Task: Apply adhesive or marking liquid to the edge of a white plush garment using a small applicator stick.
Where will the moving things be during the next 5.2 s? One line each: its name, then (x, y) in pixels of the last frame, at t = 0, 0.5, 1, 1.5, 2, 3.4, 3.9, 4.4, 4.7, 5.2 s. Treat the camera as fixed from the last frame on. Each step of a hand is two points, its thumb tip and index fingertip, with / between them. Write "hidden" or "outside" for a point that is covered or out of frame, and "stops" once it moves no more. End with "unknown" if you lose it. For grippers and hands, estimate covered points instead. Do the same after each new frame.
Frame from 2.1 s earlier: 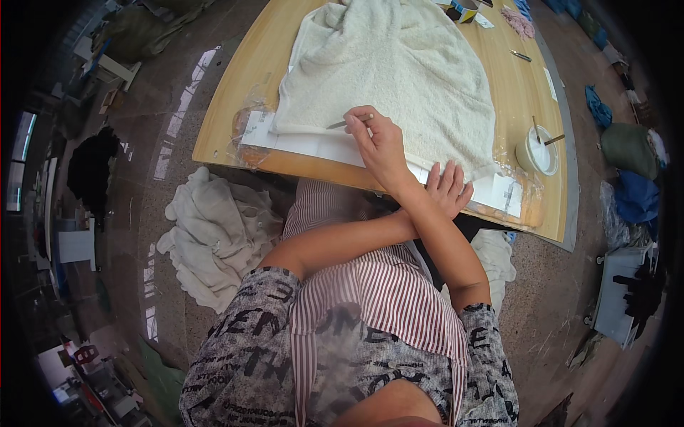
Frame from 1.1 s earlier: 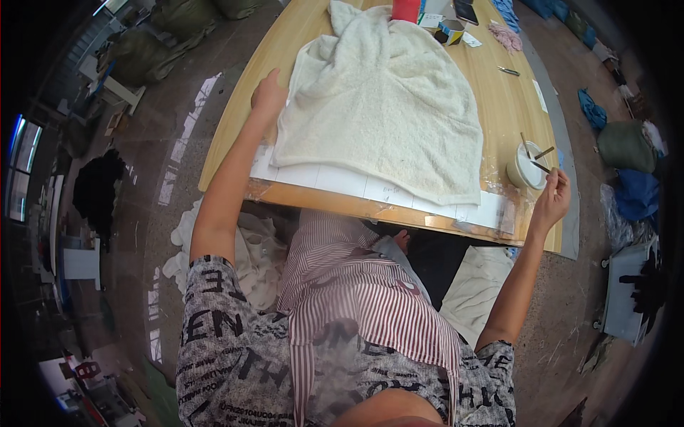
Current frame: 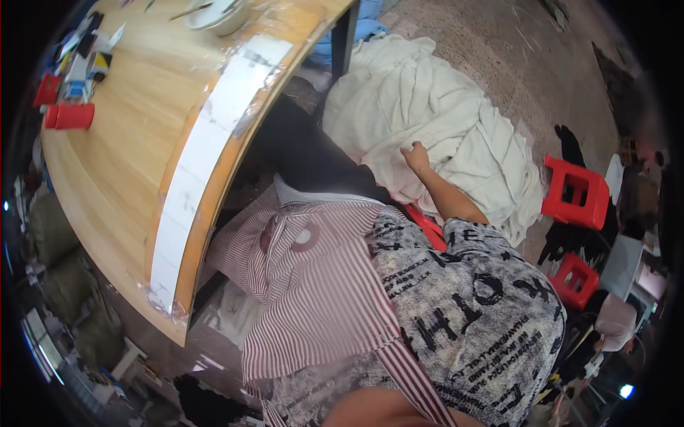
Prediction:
white plush garment: (427, 133) (411, 141) (342, 151) (307, 184) (392, 100) (262, 298) (253, 239) (251, 231) (218, 284) (218, 243)
left hand: (251, 318)/(252, 320) (223, 289)/(225, 288) (261, 170)/(269, 167) (282, 172)/(288, 167) (288, 151)/(292, 142) (266, 387)/(268, 388) (252, 299)/(251, 296) (238, 259)/(234, 250) (169, 344)/(163, 330) (169, 293)/(172, 289)
right hand: (398, 147)/(411, 144) (372, 143)/(368, 146) (343, 191)/(303, 196) (411, 175)/(410, 169) (440, 52)/(429, 43) (281, 250)/(270, 243) (311, 200)/(301, 195) (295, 211)/(289, 199) (284, 185)/(282, 178) (216, 115)/(219, 111)

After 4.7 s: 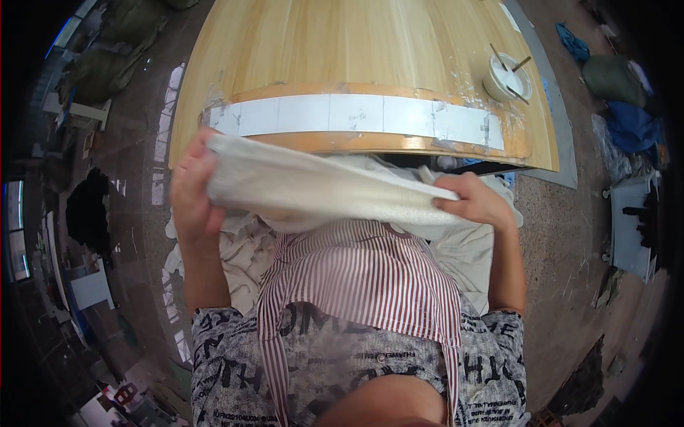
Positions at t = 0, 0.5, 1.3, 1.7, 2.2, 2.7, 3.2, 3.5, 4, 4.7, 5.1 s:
white plush garment: (331, 190) (342, 165) (328, 169) (327, 176) (318, 172) (309, 168) (325, 165) (330, 156) (336, 157) stops
thin applicator stick: (517, 94) (517, 94) (517, 94) (517, 94) (517, 94) (517, 94) (517, 94) (517, 94) (517, 94) (518, 85) (537, 112)
left hand: (215, 158)/(229, 141) (226, 127)/(231, 128) (372, 155)/(380, 157) (403, 150)/(411, 158) (404, 167)/(400, 182) (410, 154)/(407, 168) (405, 164)/(411, 146) (426, 152)/(429, 129) (426, 162)/(431, 124) (425, 161)/(440, 126) (426, 161)/(443, 126)
right hand: (438, 204)/(437, 197) (447, 112)/(447, 112) (454, 147)/(460, 139) (442, 141)/(439, 139) (415, 128)/(420, 138) (424, 169)/(434, 150) (447, 124)/(452, 125) (433, 111)/(438, 109) (466, 120)/(474, 118) (510, 80)/(511, 78) (549, 116)/(544, 112)

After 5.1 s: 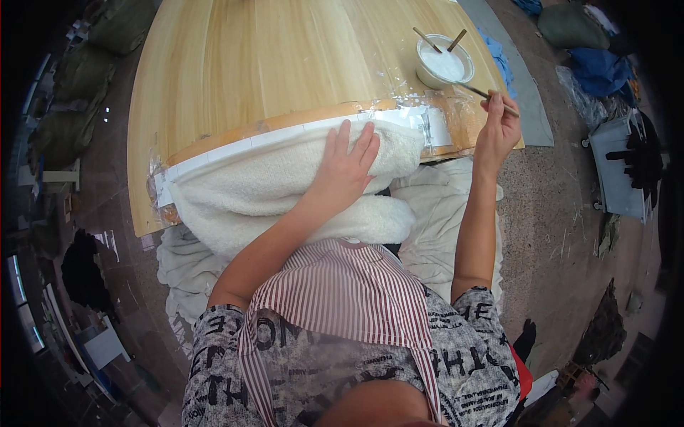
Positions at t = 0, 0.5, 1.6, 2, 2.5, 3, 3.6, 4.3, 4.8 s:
white plush garment: (291, 187) (291, 187) (291, 187) (291, 187) (291, 187) (296, 178) (304, 235) (352, 232) (304, 206)
thin applicator stick: (483, 95) (388, 123) (256, 132) (205, 155) (450, 36) (450, 75) stops
left hand: (368, 178)/(376, 139) (366, 178)/(379, 141) (383, 174)/(385, 138) (386, 167)/(388, 139) (368, 165)/(382, 139) (356, 163)/(364, 133) (249, 245)/(255, 233) (309, 200)/(315, 192) (342, 179)/(337, 171)
right hand: (497, 98)/(491, 94) (394, 117)/(390, 120) (257, 130)/(260, 128) (209, 150)/(213, 149) (459, 45)/(460, 39) (406, 144)/(421, 130) (384, 262)/(383, 258) (494, 324)/(486, 304) (359, 264)/(356, 240)

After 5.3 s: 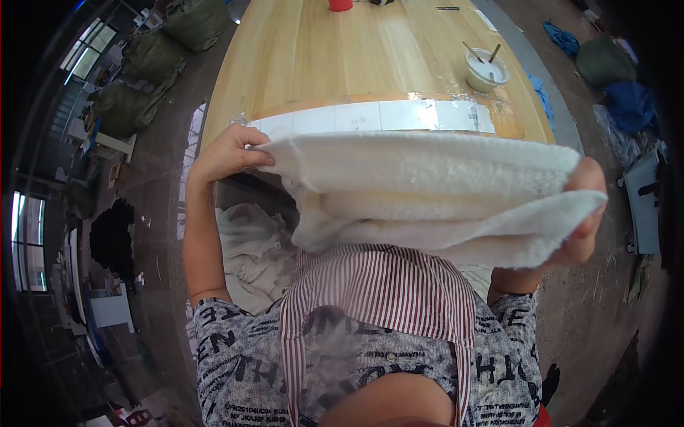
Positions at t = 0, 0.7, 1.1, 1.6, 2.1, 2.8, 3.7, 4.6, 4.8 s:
white plush garment: (411, 192) (372, 177) (360, 165) (372, 172) (374, 160) (392, 166) (382, 175) (369, 15) (348, 34)
left hand: (274, 165)/(275, 160) (396, 96)/(392, 95) (350, 96)/(350, 96) (346, 101)/(352, 84) (357, 141)/(349, 127) (349, 141)/(353, 130) (358, 186)/(362, 168) (301, 33)/(300, 16) (294, 46)/(290, 29)
right hand: (565, 222)/(551, 200) (397, 137)/(399, 122) (374, 120)/(378, 108) (356, 105)/(364, 98) (367, 82)/(370, 81) (417, 105)/(418, 99) (388, 113)/(388, 107) (598, 81)/(589, 76) (446, 76)/(447, 69)

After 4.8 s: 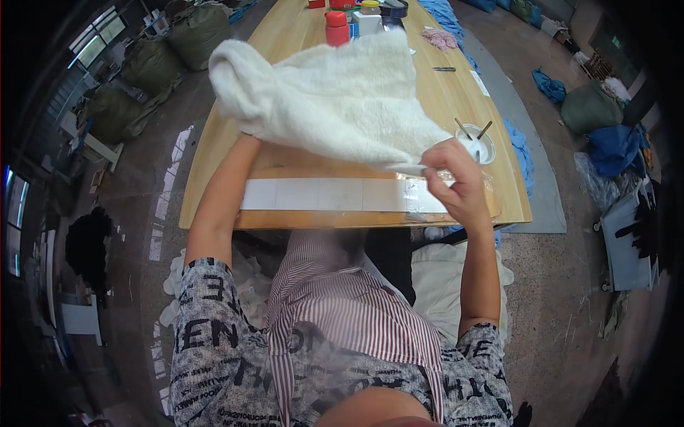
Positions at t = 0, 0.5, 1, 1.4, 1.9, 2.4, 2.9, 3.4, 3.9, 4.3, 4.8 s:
white plush garment: (342, 101) (332, 125) (338, 109) (333, 118) (323, 138) (322, 136) (321, 134) (321, 133) (327, 133) (328, 128) (329, 149)
left hand: (287, 104)/(286, 85) (278, 141)/(279, 131) (298, 98)/(287, 95) (274, 132)/(281, 111) (235, 176)/(233, 162) (235, 193)/(236, 177) (229, 192)/(224, 176) (231, 193)/(229, 177) (308, 171)/(316, 161) (357, 171)/(355, 142) (394, 212)/(400, 194)
right hand: (430, 174)/(433, 168) (388, 195)/(391, 193) (391, 196)/(392, 195) (389, 197)/(390, 196) (392, 198)/(393, 195) (394, 197)/(395, 194) (394, 195)/(396, 193) (395, 194)/(397, 192) (395, 196)/(396, 192) (404, 186)/(403, 181) (408, 203)/(408, 196)

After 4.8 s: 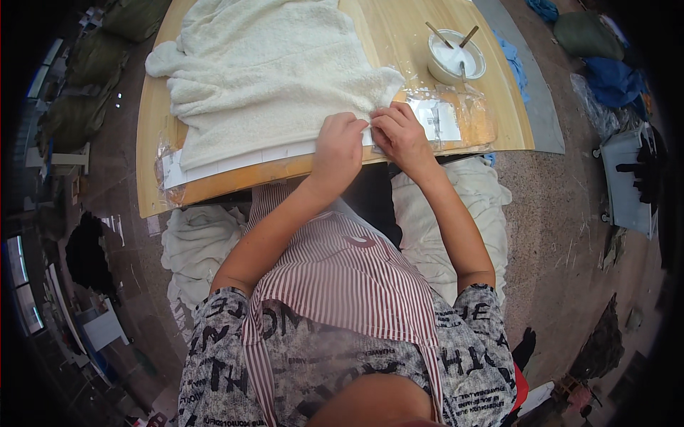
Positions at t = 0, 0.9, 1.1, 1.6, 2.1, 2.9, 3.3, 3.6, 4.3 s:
white plush garment: (273, 83) (275, 75) (275, 75) (275, 75) (275, 75) (275, 75) (275, 75) (275, 75) (301, 45)
thin applicator stick: (463, 70) (478, 53) (491, 76) (406, 128) (371, 124) (285, 124) (237, 145) (352, 64) (482, 56)
left hand: (360, 145)/(363, 122) (367, 158)/(379, 127) (367, 156)/(380, 128) (371, 155)/(382, 130) (380, 157)/(386, 129) (387, 152)/(391, 124) (393, 152)/(395, 127) (351, 149)/(362, 130) (222, 9)/(232, 8)
right hand: (376, 132)/(374, 124) (475, 52)/(476, 50) (492, 75)/(486, 72) (409, 127)/(405, 126) (373, 121)/(369, 121) (266, 128)/(266, 124) (217, 152)/(218, 146) (336, 70)/(330, 63) (490, 105)/(497, 96)

